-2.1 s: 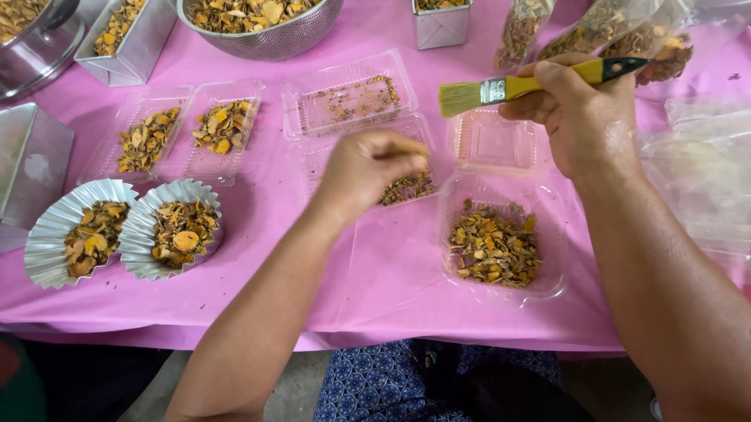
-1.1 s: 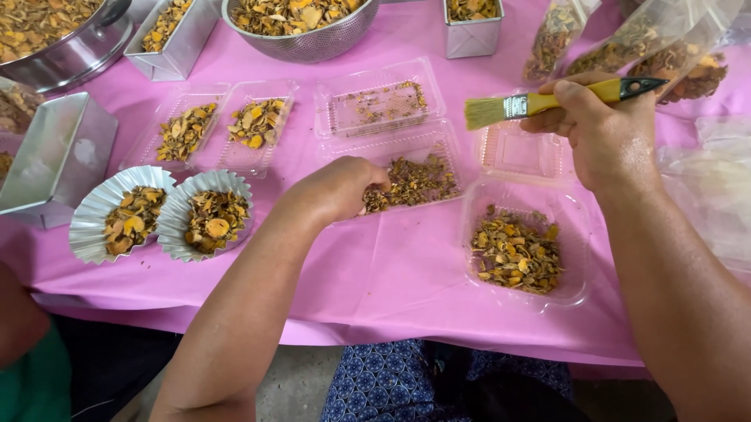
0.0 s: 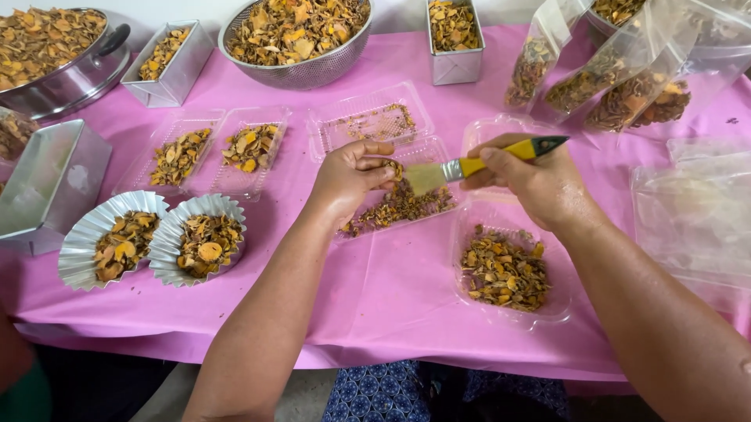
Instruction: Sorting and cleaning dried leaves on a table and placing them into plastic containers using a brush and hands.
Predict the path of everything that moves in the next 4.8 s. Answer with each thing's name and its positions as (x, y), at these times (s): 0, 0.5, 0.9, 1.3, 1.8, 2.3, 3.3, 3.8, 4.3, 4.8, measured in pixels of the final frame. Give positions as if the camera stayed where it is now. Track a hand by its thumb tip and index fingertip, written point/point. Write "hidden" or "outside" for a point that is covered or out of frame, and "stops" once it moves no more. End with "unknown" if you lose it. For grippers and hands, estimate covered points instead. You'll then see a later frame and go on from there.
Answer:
yellow-handled paintbrush: (483, 163) (488, 150) (472, 165) (475, 174) (488, 153) (475, 169) (509, 150) (549, 182) (594, 218) (647, 261)
left hand: (393, 172)/(391, 147) (403, 180)/(402, 151) (398, 177)/(397, 140) (394, 169)/(389, 141) (400, 172)/(390, 143) (404, 179)/(396, 147) (424, 256)/(499, 243) (347, 213)/(378, 201) (350, 220)/(388, 199) (359, 211)/(390, 206)
right hand: (484, 151)/(467, 149) (481, 148)/(467, 145) (468, 164)/(456, 156) (472, 169)/(461, 165) (484, 145)/(473, 141) (471, 165)/(461, 166) (504, 155)/(486, 141) unknown

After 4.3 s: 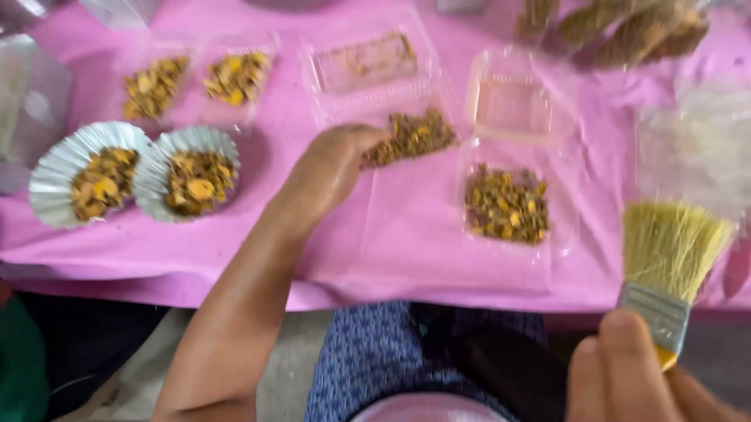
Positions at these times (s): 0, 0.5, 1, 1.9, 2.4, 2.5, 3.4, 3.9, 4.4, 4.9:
yellow-handled paintbrush: (618, 138) (666, 180) (509, 57) (508, 66) (555, 39) (557, 40) (550, 46) (521, 54) (521, 53) (503, 80)
dried yellow-brown slice: hidden hidden hidden (411, 95) (457, 121) hidden hidden hidden hidden hidden
left hand: (353, 149)/(393, 127) (359, 142)/(392, 139) (401, 105)/(410, 77) (415, 105)/(411, 62) (458, 136)/(473, 94) (486, 157)/(512, 116) (415, 134)/(411, 134) (412, 103)/(417, 97) (413, 77)/(411, 67) (414, 76)/(411, 68)

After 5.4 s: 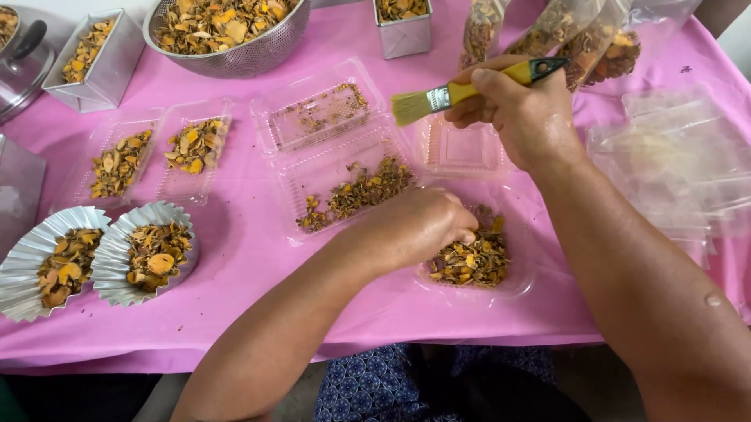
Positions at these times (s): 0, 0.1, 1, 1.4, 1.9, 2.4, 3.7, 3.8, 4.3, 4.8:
yellow-handled paintbrush: (474, 90) (472, 90) (471, 98) (443, 130) (473, 96) (486, 82) (480, 87) (480, 86) (480, 88) (451, 108)
left hand: (466, 238)/(450, 247) (459, 233)/(437, 244) (382, 175)/(382, 179) (364, 142)/(367, 129) (373, 138)/(378, 127) (433, 207)/(465, 203) (335, 210)/(361, 210) (328, 206)/(368, 205) (345, 212)/(369, 215) (351, 164)/(355, 152)
right hand: (471, 75)/(462, 80) (469, 76)/(459, 81) (471, 87)/(463, 91) (441, 118)/(428, 115) (466, 85)/(459, 95) (484, 68)/(474, 74) (477, 74)/(467, 80) (476, 74)/(467, 80) (475, 76)/(466, 81) (450, 95)/(441, 99)

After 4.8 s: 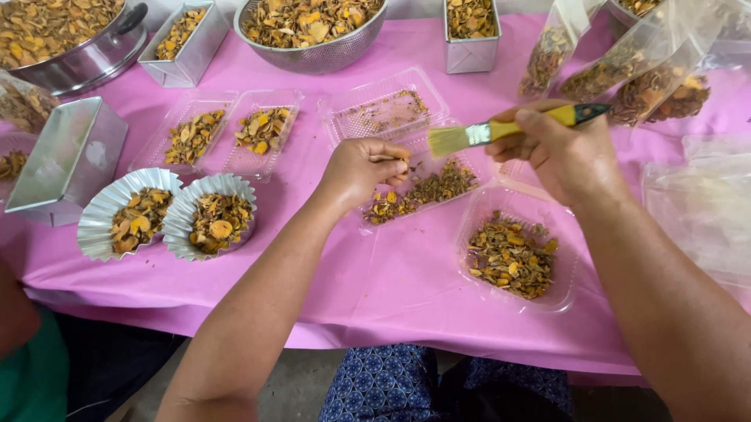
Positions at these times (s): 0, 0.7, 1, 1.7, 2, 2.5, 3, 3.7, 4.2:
yellow-handled paintbrush: (515, 127) (504, 143) (556, 101) (552, 104) (547, 107) (540, 113) (507, 128) (500, 132) (540, 109)
dried yellow-brown slice: (410, 168) (406, 149) (458, 158) hidden hidden hidden hidden hidden hidden
dried yellow-brown slice: hidden hidden hidden hidden hidden hidden (409, 154) (407, 148) (469, 177)
left hand: (405, 167)/(410, 156) (403, 153)/(407, 137) (459, 165)/(463, 152) (369, 194)/(403, 201) (368, 207)/(396, 206) (393, 191)/(382, 201) (405, 157)/(406, 142) (404, 150)/(403, 140) (466, 183)/(469, 168)
right hand: (516, 114)/(507, 117) (504, 133)/(493, 135) (558, 88)/(548, 93) (551, 91)/(540, 98) (545, 95)/(535, 102) (537, 99)/(529, 105) (513, 117)/(495, 114) (498, 129)/(485, 122) (546, 99)/(526, 95)

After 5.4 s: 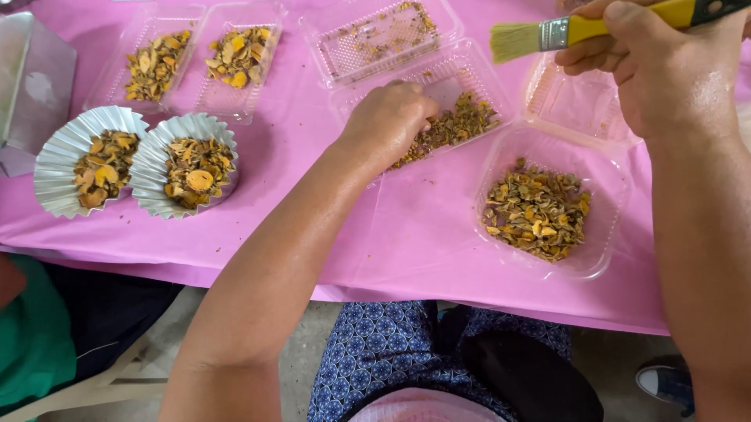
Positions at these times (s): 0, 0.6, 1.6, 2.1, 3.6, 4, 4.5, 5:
yellow-handled paintbrush: (604, 26) (598, 28) (594, 29) (553, 55) (611, 24) (607, 27) (609, 21) (608, 27)
clear rectangular clamshell container with crumbs: (398, 69) (398, 69) (398, 69) (398, 69) (390, 80) stops
left hand: (420, 128)/(426, 131) (409, 137)/(430, 138) (418, 149)/(429, 157) (422, 100)/(429, 95) (343, 187)/(357, 190) (339, 178)/(346, 178) (399, 141)/(436, 136) (383, 136)/(425, 148)
right hand: (608, 14)/(586, 17) (612, 4)/(580, 28) (605, 12)/(632, 51) (555, 40)/(541, 49) (609, 6)/(598, 17) (610, 12)/(595, 22) (617, 5)/(604, 13) (606, 7)/(594, 19)

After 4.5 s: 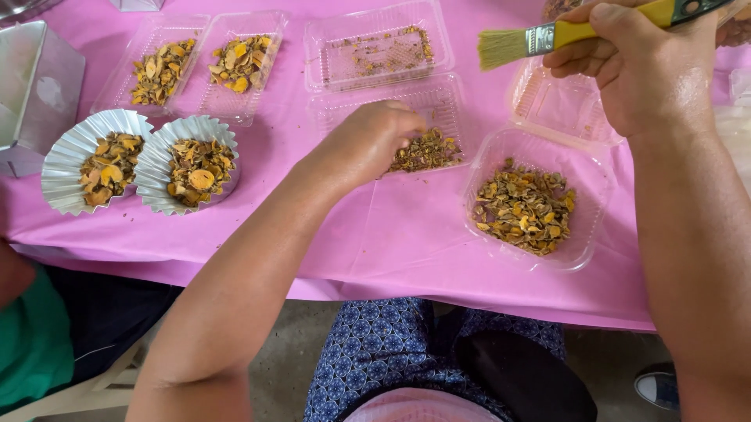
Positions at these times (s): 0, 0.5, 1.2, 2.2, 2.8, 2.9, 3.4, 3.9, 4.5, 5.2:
yellow-handled paintbrush: (589, 28) (587, 33) (588, 32) (535, 61) (537, 57) (504, 85) (607, 15) (600, 23) (543, 60) (516, 74)
dried yellow-brown slice: hidden hidden hidden (397, 123) (396, 110) (405, 114) (529, 170) hidden hidden hidden
left hand: (395, 142)/(430, 137) (379, 137)/(420, 149) (395, 147)/(424, 153) (385, 125)/(395, 131) (397, 115)/(398, 113) (404, 115)/(407, 112) (520, 169)/(520, 169) (403, 159)/(427, 150) (393, 120)/(407, 116) (403, 117)/(403, 108)
right hand: (595, 14)/(584, 21) (585, 15)/(575, 26) (588, 14)/(588, 24) (536, 50)/(524, 55) (539, 51)/(519, 48) (514, 75)/(491, 67) outside/(593, 9) (600, 7)/(582, 13) (546, 45)/(535, 54) (517, 66)/(499, 70)

